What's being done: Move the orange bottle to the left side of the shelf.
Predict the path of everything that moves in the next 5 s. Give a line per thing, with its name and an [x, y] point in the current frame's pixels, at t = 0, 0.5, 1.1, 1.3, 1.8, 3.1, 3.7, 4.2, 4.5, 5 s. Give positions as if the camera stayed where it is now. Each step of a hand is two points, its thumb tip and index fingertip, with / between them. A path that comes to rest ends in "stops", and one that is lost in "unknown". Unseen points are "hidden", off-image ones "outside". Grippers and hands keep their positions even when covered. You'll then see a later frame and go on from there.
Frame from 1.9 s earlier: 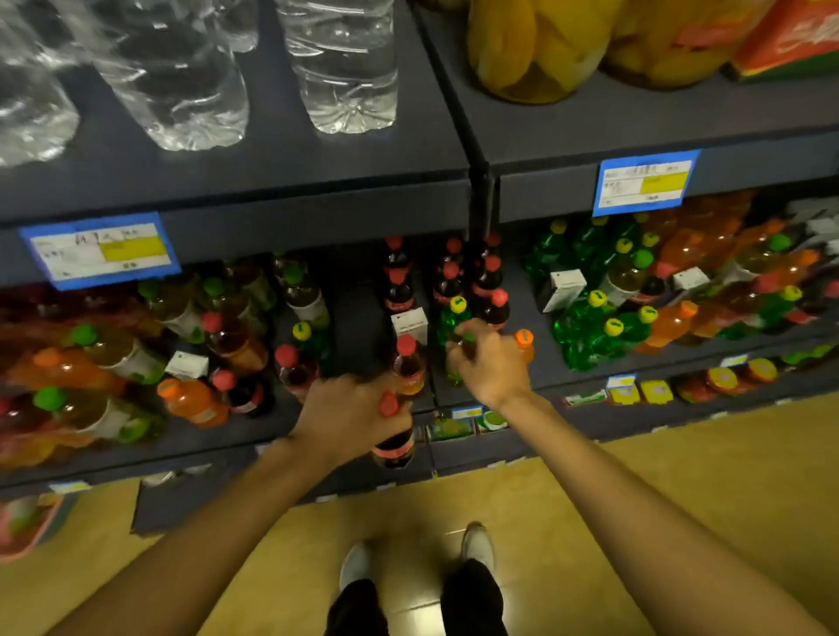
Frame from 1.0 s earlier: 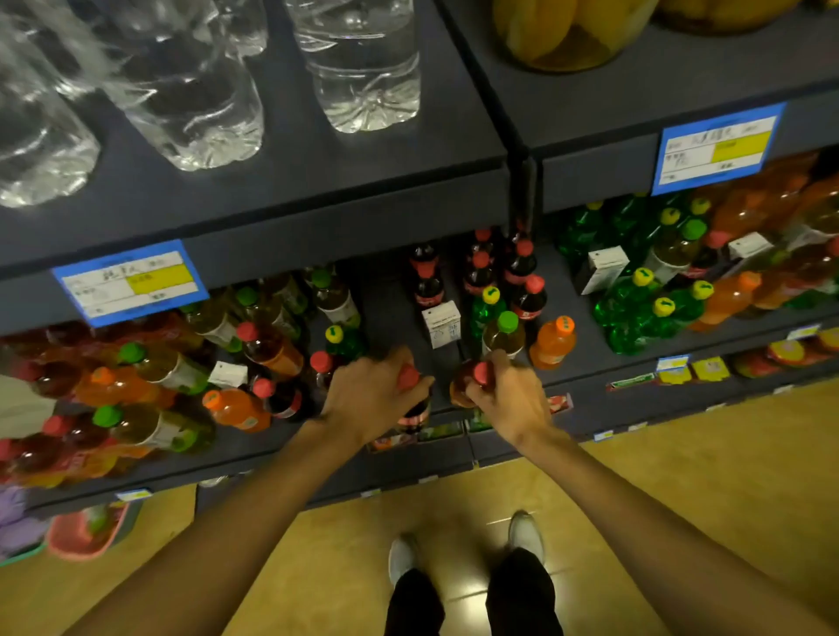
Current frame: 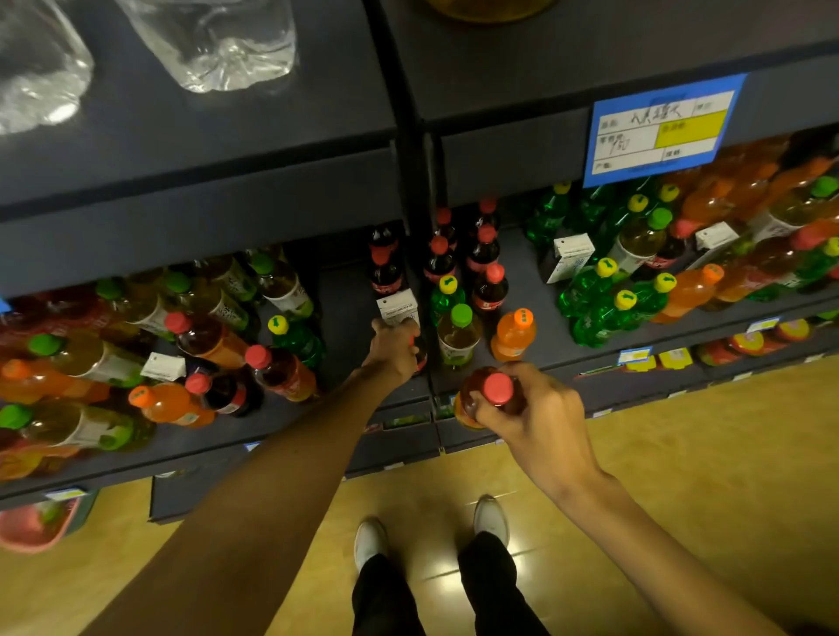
small cola bottle with red cap: [417, 354] [410, 355] [397, 361] stops
orange iced tea bottle with red cap: [480, 399] [499, 406] [473, 394] [428, 414] [128, 568] outside outside outside outside outside
left hand: [413, 351]/[414, 337] [398, 346]/[404, 335] [393, 368]/[395, 354] [363, 395]/[353, 402] [81, 522]/[75, 521] outside outside outside outside outside
right hand: [474, 397]/[492, 377] [489, 409]/[507, 388] [452, 380]/[471, 366] [409, 381]/[428, 372] [91, 513]/[136, 484] outside outside outside outside outside

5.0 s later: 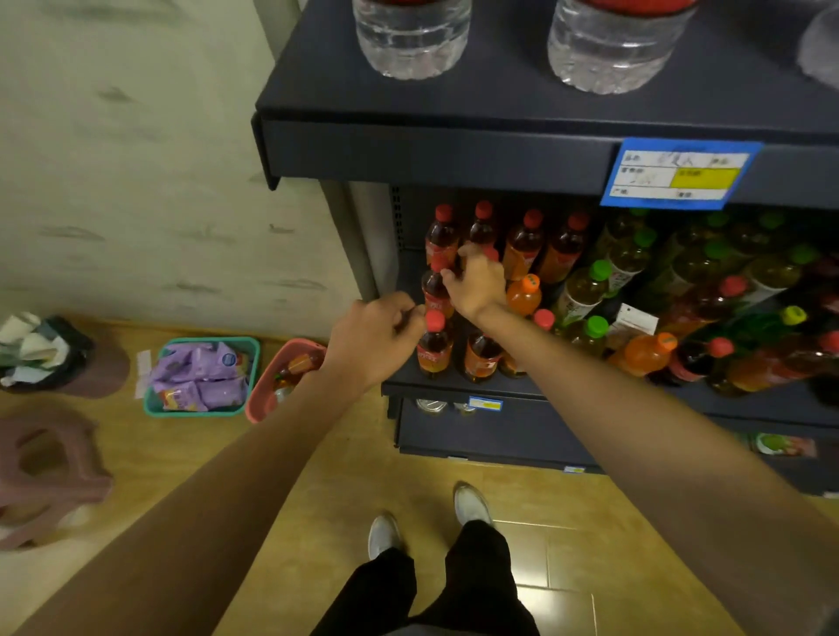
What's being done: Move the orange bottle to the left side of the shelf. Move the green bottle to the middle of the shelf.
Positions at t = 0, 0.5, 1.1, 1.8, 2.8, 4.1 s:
green tea bottle with green cap: [589, 338] [589, 338] [589, 338] [589, 338] [590, 377] [739, 469]
left hand: [420, 307]/[411, 326] [441, 364]/[425, 380] [510, 392]/[501, 399] [597, 361]/[588, 352] [601, 394]/[607, 371] [794, 414]/[763, 402]
right hand: [447, 268]/[458, 255] [569, 375]/[581, 372] [660, 404]/[661, 400] [689, 378]/[685, 373] [743, 419]/[739, 417] outside

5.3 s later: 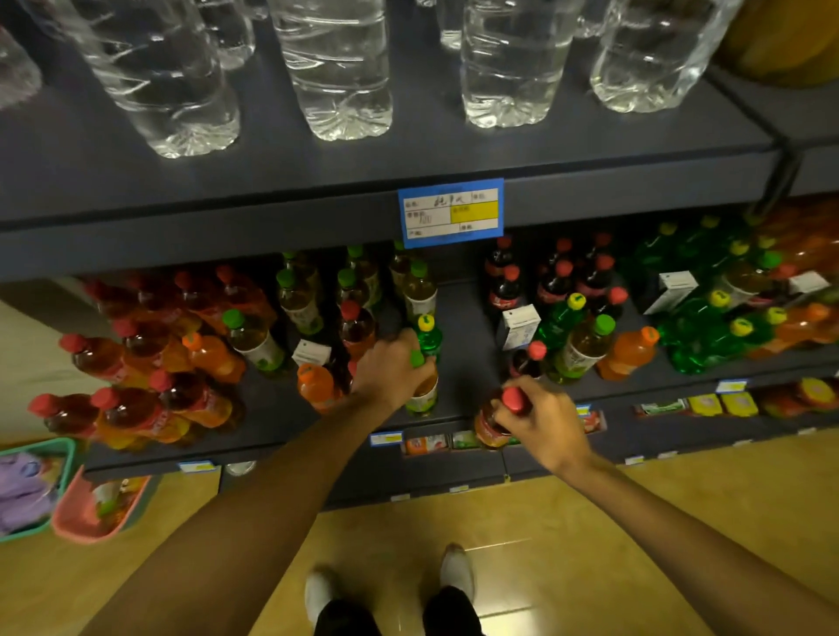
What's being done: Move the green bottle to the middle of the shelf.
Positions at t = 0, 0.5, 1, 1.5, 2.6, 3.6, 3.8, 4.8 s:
green tea bottle with green cap: [421, 384] [443, 383] [432, 378] stops
orange iced tea bottle with red cap: [499, 418] [516, 434] [510, 431] [367, 450] [206, 401] [225, 403] stops
left hand: [434, 355]/[415, 350] [456, 355]/[438, 348] [453, 368]/[435, 343] [299, 408]/[296, 406] [120, 440]/[122, 441] [198, 392]/[201, 392] [210, 378]/[217, 377] [246, 330]/[249, 302]
right hand: [495, 407]/[506, 392] [520, 424]/[528, 408] [506, 424]/[513, 410] [356, 435]/[366, 420] [195, 382]/[214, 376] [274, 382]/[286, 364] [301, 382]/[313, 370] [284, 345]/[289, 341]

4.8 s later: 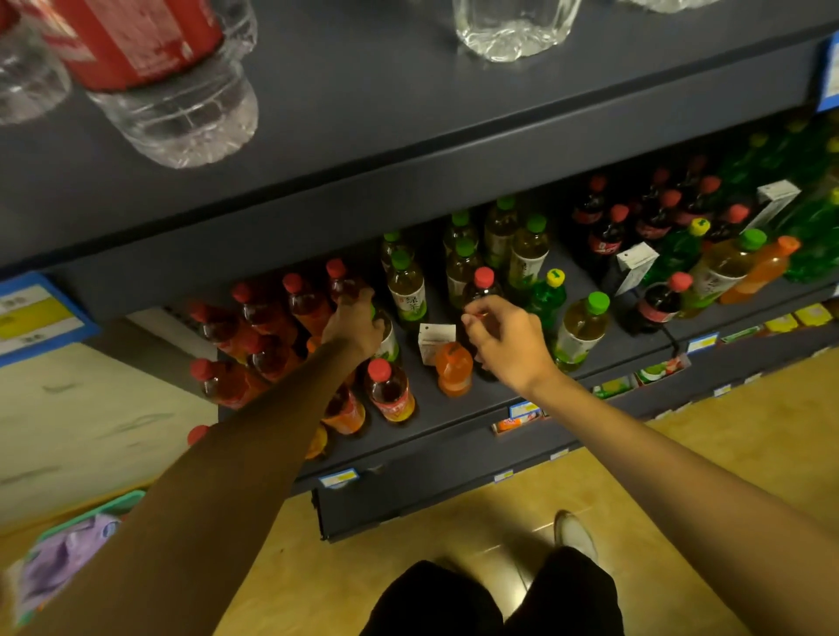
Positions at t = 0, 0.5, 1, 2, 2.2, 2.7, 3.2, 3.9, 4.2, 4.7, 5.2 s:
green tea bottle with green cap: [383, 338] [382, 334] [402, 322] [483, 410] [485, 420] [482, 408] [492, 316] [492, 291] [487, 294] [494, 309] [485, 302]
orange iced tea bottle with red cap: [480, 291] [480, 291] [480, 291] [477, 305] [473, 306] [484, 300] [559, 291] [606, 360] [602, 369] [610, 394] [592, 389]
left hand: [379, 320]/[371, 291] [369, 321]/[372, 296] [396, 330]/[381, 297] [498, 360]/[450, 361] [501, 374]/[455, 377] [507, 358]/[457, 346] [492, 280]/[456, 267] [496, 256]/[469, 245] [494, 268]/[466, 250] [502, 287]/[495, 258] [497, 287]/[483, 256]
right hand: [466, 315]/[465, 311] [493, 309]/[490, 303] [506, 283]/[500, 277] [486, 287]/[474, 265] [481, 293]/[466, 266] [500, 275]/[482, 257] [587, 269]/[578, 249] [639, 337]/[628, 313] [634, 354]/[626, 328] [638, 388]/[630, 365] [623, 379]/[606, 359]

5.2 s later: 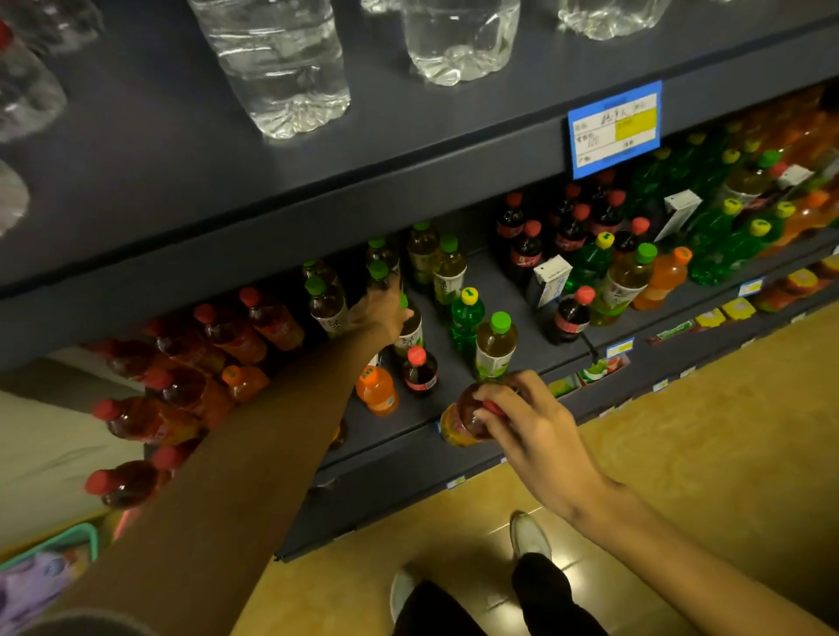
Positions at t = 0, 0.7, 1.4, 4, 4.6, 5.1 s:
orange iced tea bottle with red cap: [469, 416] [309, 382] [265, 362] [275, 363] stops
orange soda bottle with orange cap: [245, 383] [245, 383] [245, 383] hidden hidden [204, 402]
left hand: [406, 310]/[394, 279] [228, 416]/[227, 415] [159, 465]/[161, 479] unknown
right hand: [485, 409]/[476, 389] [326, 346]/[323, 323] [254, 335]/[252, 322] [291, 381]/[283, 361] [274, 373]/[263, 353] [221, 392]/[208, 374]

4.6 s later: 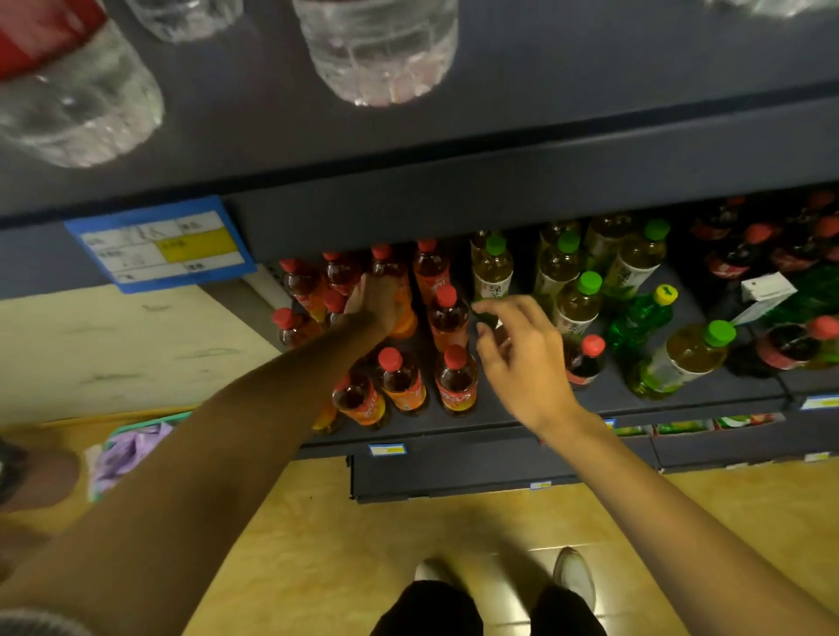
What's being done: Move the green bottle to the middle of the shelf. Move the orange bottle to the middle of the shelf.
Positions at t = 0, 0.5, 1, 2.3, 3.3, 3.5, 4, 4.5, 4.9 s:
orange soda bottle with orange cap: hidden [380, 336] [534, 424] outside outside outside outside outside outside
right hand: [484, 326]/[477, 303] [456, 332]/[442, 310] [670, 380]/[668, 373] outside outside outside outside outside outside

